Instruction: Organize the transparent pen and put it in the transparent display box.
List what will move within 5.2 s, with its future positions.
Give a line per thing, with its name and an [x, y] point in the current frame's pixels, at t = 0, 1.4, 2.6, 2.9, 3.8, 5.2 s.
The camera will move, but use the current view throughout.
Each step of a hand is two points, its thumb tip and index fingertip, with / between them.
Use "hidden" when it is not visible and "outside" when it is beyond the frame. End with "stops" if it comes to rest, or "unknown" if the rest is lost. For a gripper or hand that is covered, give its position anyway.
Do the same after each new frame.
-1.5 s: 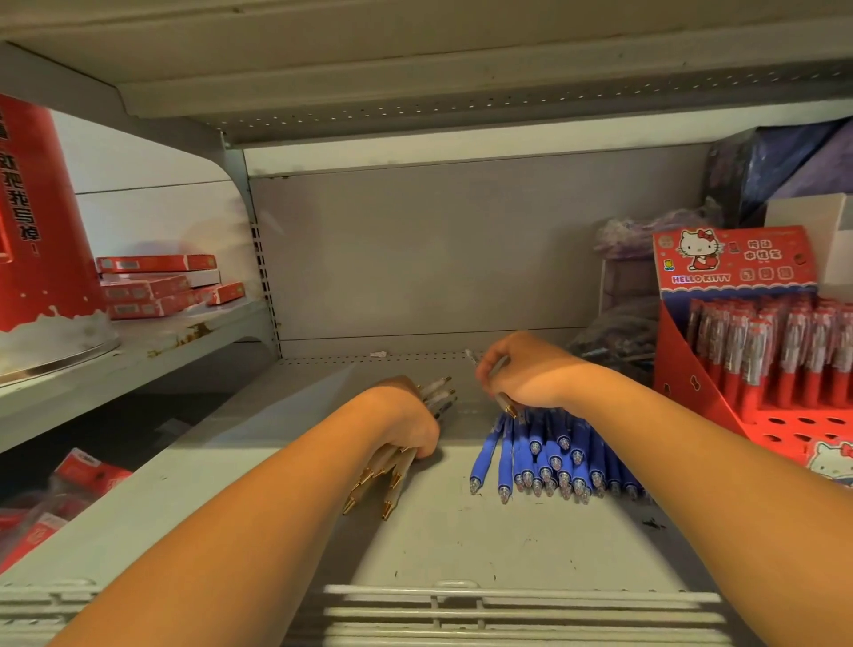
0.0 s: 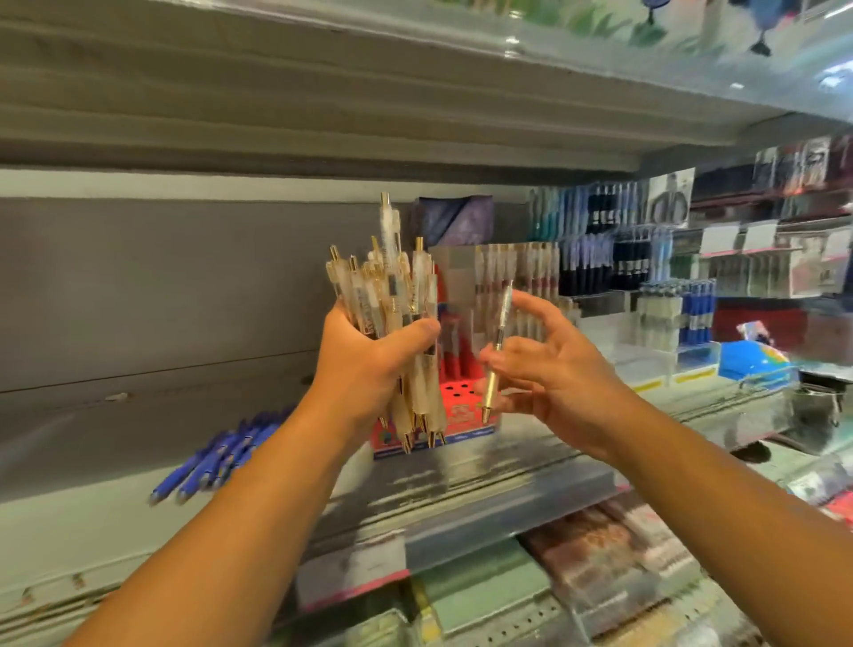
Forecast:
bunch of transparent pens: [393, 334] [487, 335] [487, 345] [490, 346] [492, 354] [495, 355]
transparent pen with gold trim: [497, 352] [499, 335] hidden hidden hidden hidden
transparent pen with gold trim: [392, 273] [481, 296] [486, 306] [490, 307] [492, 313] [497, 317]
left hand: [433, 327]/[415, 298] [513, 328]/[486, 301] [516, 335]/[494, 308] [522, 335]/[496, 310] [517, 339]/[496, 312] [529, 341]/[499, 314]
right hand: [486, 362]/[498, 293] [490, 340]/[498, 303] [506, 322]/[503, 309] [514, 319]/[512, 316] [508, 314]/[521, 302] [510, 319]/[512, 328]

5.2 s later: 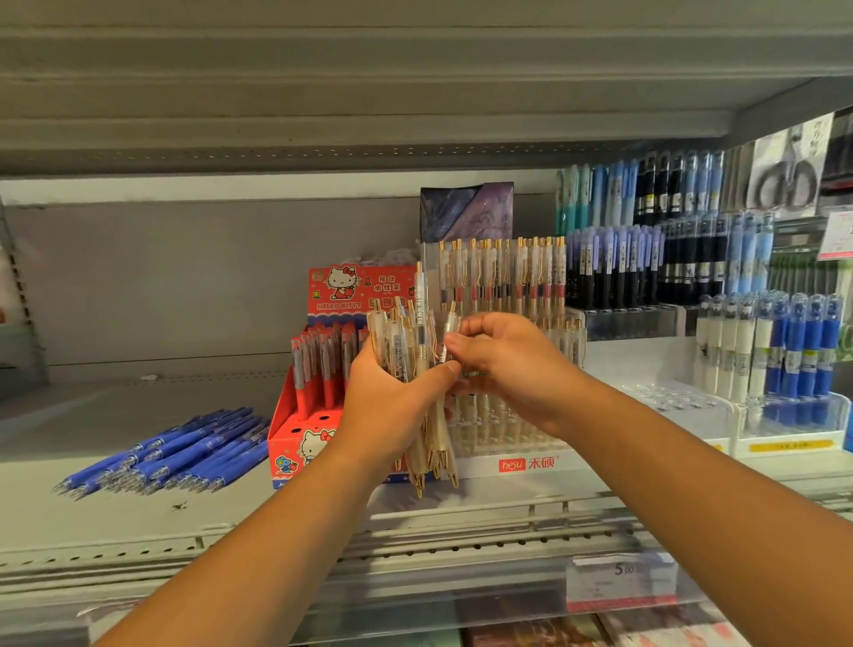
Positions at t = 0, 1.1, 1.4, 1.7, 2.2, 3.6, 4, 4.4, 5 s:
bunch of transparent pens: [413, 384] [390, 378] [399, 380] [399, 381] [402, 382] [415, 390] [407, 389] stops
transparent pen with gold trim: [443, 363] [480, 364] [516, 342] [498, 347] [486, 382] hidden hidden hidden hidden
transparent pen with gold trim: hidden hidden hidden hidden hidden [451, 376] [482, 350] [513, 341] [501, 376]
transparent pen with gold trim: [422, 334] [397, 317] [408, 320] [407, 321] [411, 321] [431, 332] [418, 326] stops
left hand: [458, 370]/[434, 330] [426, 365]/[406, 331] [430, 372]/[411, 336] [431, 372]/[414, 336] [439, 368]/[416, 331] [450, 384]/[441, 338] [443, 381]/[423, 335] stops
right hand: [444, 338]/[444, 350] [502, 322]/[500, 319] [532, 301]/[539, 289] [503, 314]/[513, 285] [477, 354]/[486, 337] [441, 357]/[438, 349] [483, 311]/[488, 282] [507, 304]/[523, 285] [494, 335]/[491, 316]

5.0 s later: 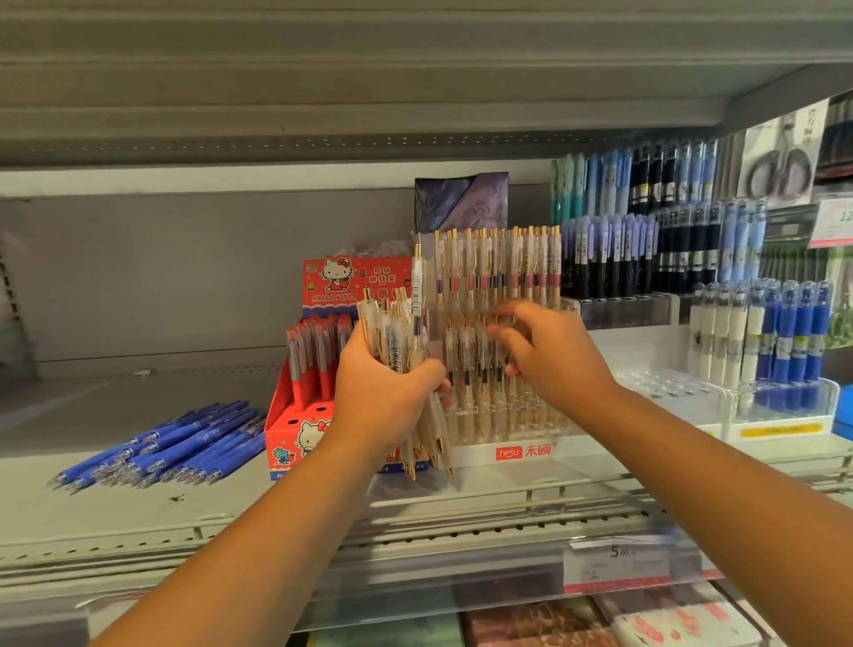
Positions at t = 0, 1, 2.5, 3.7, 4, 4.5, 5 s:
bunch of transparent pens: [405, 378] [412, 379] [444, 377] [462, 388] stops
transparent pen with gold trim: hidden [440, 385] [518, 360] hidden hidden hidden hidden
transparent pen with gold trim: [417, 316] [424, 320] [453, 320] [477, 334] stops
left hand: [441, 367]/[421, 324] [446, 362]/[431, 320] [473, 355]/[459, 322] [493, 365]/[483, 323] [491, 365]/[478, 324] [499, 371]/[483, 326] [505, 367]/[482, 330]
right hand: [491, 324]/[487, 305] [433, 344]/[428, 350] [520, 329]/[516, 313] [477, 353]/[475, 329] [474, 356]/[469, 343] [482, 352]/[467, 325] [489, 357]/[482, 338]

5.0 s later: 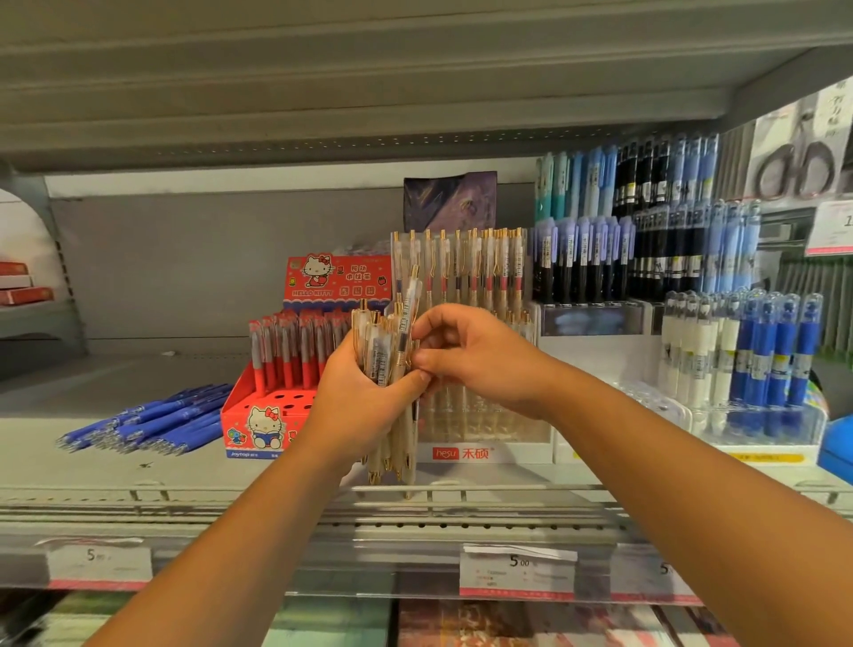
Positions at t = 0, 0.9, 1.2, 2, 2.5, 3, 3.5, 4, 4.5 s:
transparent pen with gold trim: [412, 387] [493, 333] [477, 366] hidden hidden hidden hidden hidden hidden
transparent pen with gold trim: [404, 336] [395, 332] [395, 334] [401, 338] [414, 341] [423, 340] [434, 361] [494, 331] [494, 372]
left hand: [431, 369]/[412, 332] [413, 361]/[399, 332] [413, 362]/[398, 333] [422, 369]/[407, 335] [441, 368]/[412, 326] [415, 342]/[415, 326] [422, 355]/[408, 335] [414, 355]/[402, 334] [413, 355]/[403, 335]
right hand: [416, 358]/[409, 339] [495, 282]/[512, 269] [464, 328]/[474, 314] [418, 316]/[418, 295] [412, 313]/[412, 315] [432, 306]/[423, 316] [436, 326]/[438, 325] [492, 300]/[510, 264] [485, 341]/[499, 330]

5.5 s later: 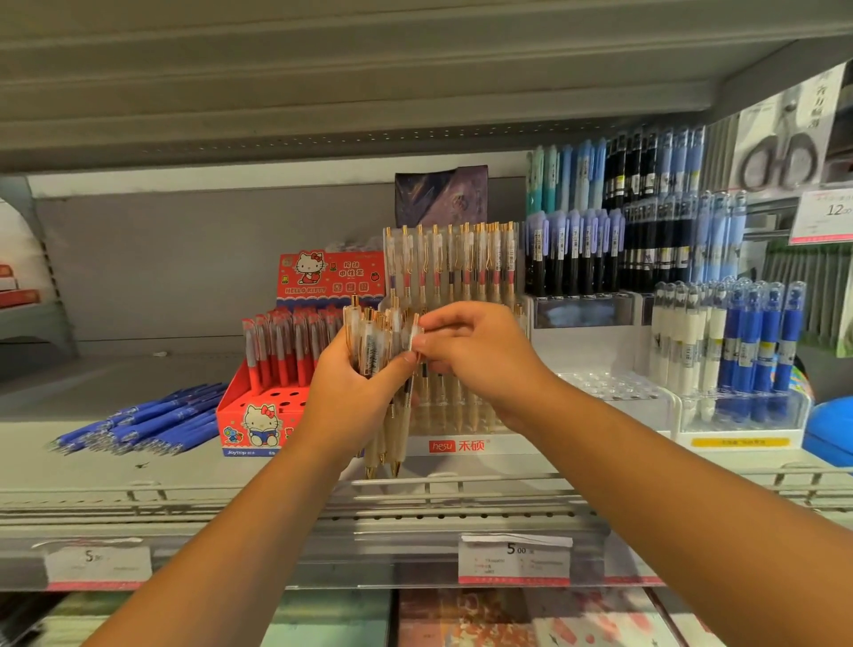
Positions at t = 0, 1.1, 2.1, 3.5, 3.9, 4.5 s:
bunch of transparent pens: [382, 383] [374, 383] [379, 386] [368, 381] [364, 381] [344, 373]
transparent pen with gold trim: [408, 380] [512, 365] hidden hidden hidden hidden
transparent pen with gold trim: hidden [398, 370] [411, 371] [524, 363] hidden hidden
transparent pen with gold trim: hidden hidden hidden hidden [401, 380] [392, 344]
left hand: [416, 348]/[408, 322] [405, 349]/[401, 334] [418, 355]/[412, 326] [399, 338]/[395, 327] [393, 332]/[394, 322] [363, 322]/[360, 317]
right hand: [413, 340]/[415, 324] [506, 328]/[505, 316] [413, 335]/[418, 311] [524, 308]/[528, 308] [409, 339]/[403, 326] [410, 311]/[404, 310]

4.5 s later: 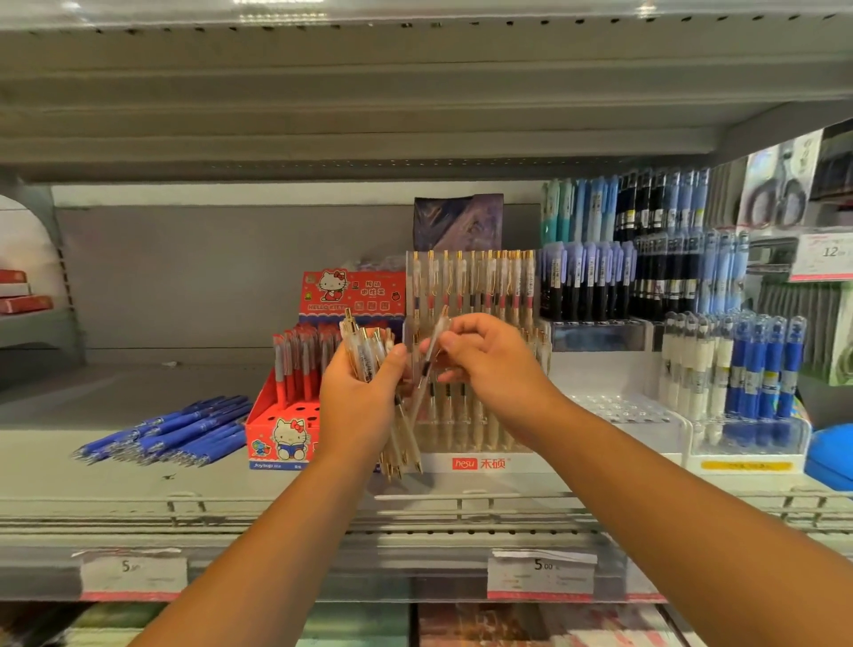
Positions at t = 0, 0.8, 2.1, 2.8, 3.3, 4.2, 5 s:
bunch of transparent pens: [378, 391] [354, 392] [366, 395] [368, 401] [358, 393] [367, 400] [375, 402]
transparent pen with gold trim: [428, 365] [407, 359] [409, 393] hidden hidden hidden hidden
transparent pen with gold trim: hidden hidden hidden [411, 392] [454, 359] [431, 396] hidden
left hand: [397, 343]/[394, 338] [375, 349]/[373, 348] [396, 356]/[388, 346] [396, 356]/[391, 346] [379, 349]/[376, 344] [398, 356]/[386, 350] [405, 357]/[401, 355]
right hand: [442, 334]/[435, 332] [418, 325]/[412, 313] [419, 359]/[419, 332] [427, 361]/[422, 342] [472, 316]/[474, 293] [434, 368]/[434, 339] [420, 384]/[420, 355]

